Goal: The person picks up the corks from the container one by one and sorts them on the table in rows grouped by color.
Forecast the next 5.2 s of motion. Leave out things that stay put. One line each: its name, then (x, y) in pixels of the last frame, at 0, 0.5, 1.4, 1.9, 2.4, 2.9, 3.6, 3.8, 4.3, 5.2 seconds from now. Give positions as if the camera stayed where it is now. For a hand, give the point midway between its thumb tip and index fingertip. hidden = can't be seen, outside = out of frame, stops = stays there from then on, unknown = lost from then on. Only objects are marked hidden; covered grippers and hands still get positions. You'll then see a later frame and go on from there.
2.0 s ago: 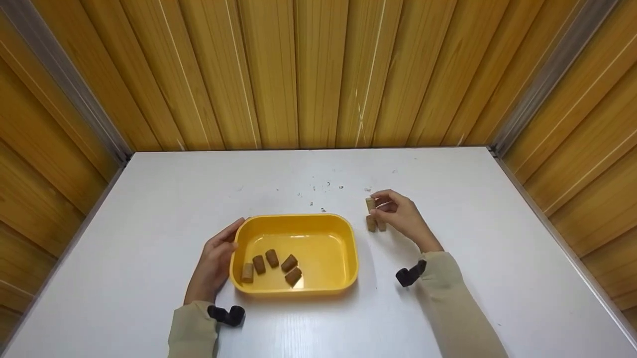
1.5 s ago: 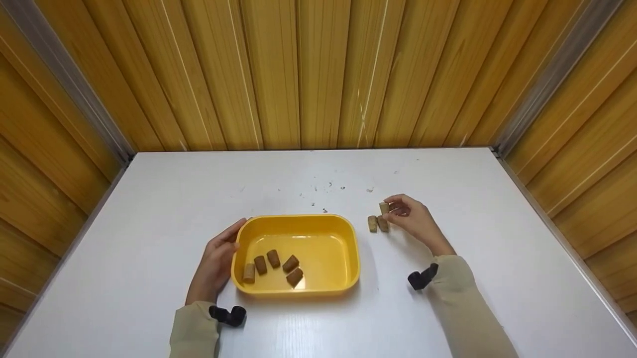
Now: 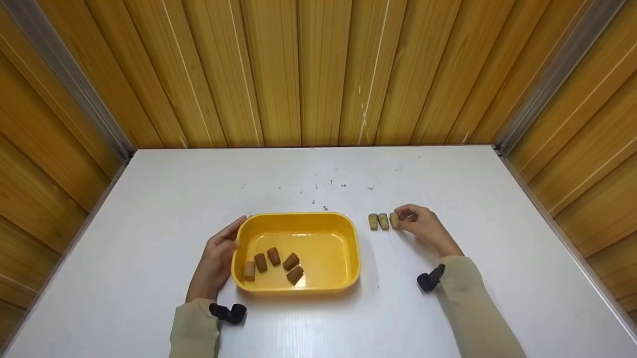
right hand: (401, 221) (400, 222) (402, 218) (400, 212) (384, 206) (364, 202) (321, 215) (310, 223) (288, 238) (264, 260)

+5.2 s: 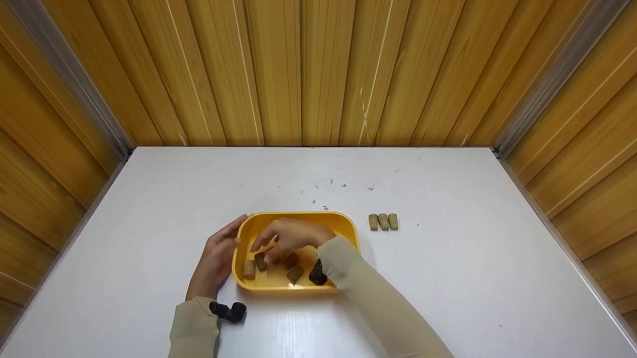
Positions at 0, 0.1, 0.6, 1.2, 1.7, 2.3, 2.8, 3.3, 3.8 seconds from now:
light tan cork: (249, 270) (249, 270) (249, 270) (252, 270) (254, 271) (256, 272) (257, 265) (265, 255) (277, 241)
right hand: (265, 259) (262, 262) (257, 269) (257, 275) (256, 278) (261, 279) (262, 269) (266, 259) (280, 246)

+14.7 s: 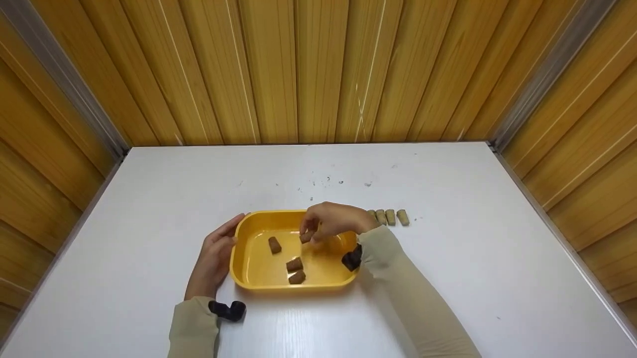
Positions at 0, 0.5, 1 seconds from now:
dark brown cork: (307, 237) (315, 230) (328, 218)
right hand: (314, 242) (319, 236) (330, 225)

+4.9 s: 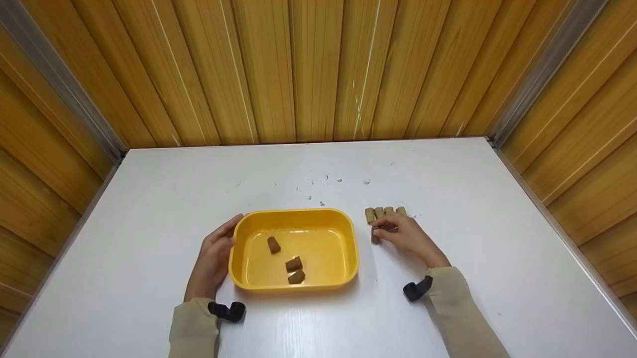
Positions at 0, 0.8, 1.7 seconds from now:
right hand: (379, 233) (379, 234) (380, 217)

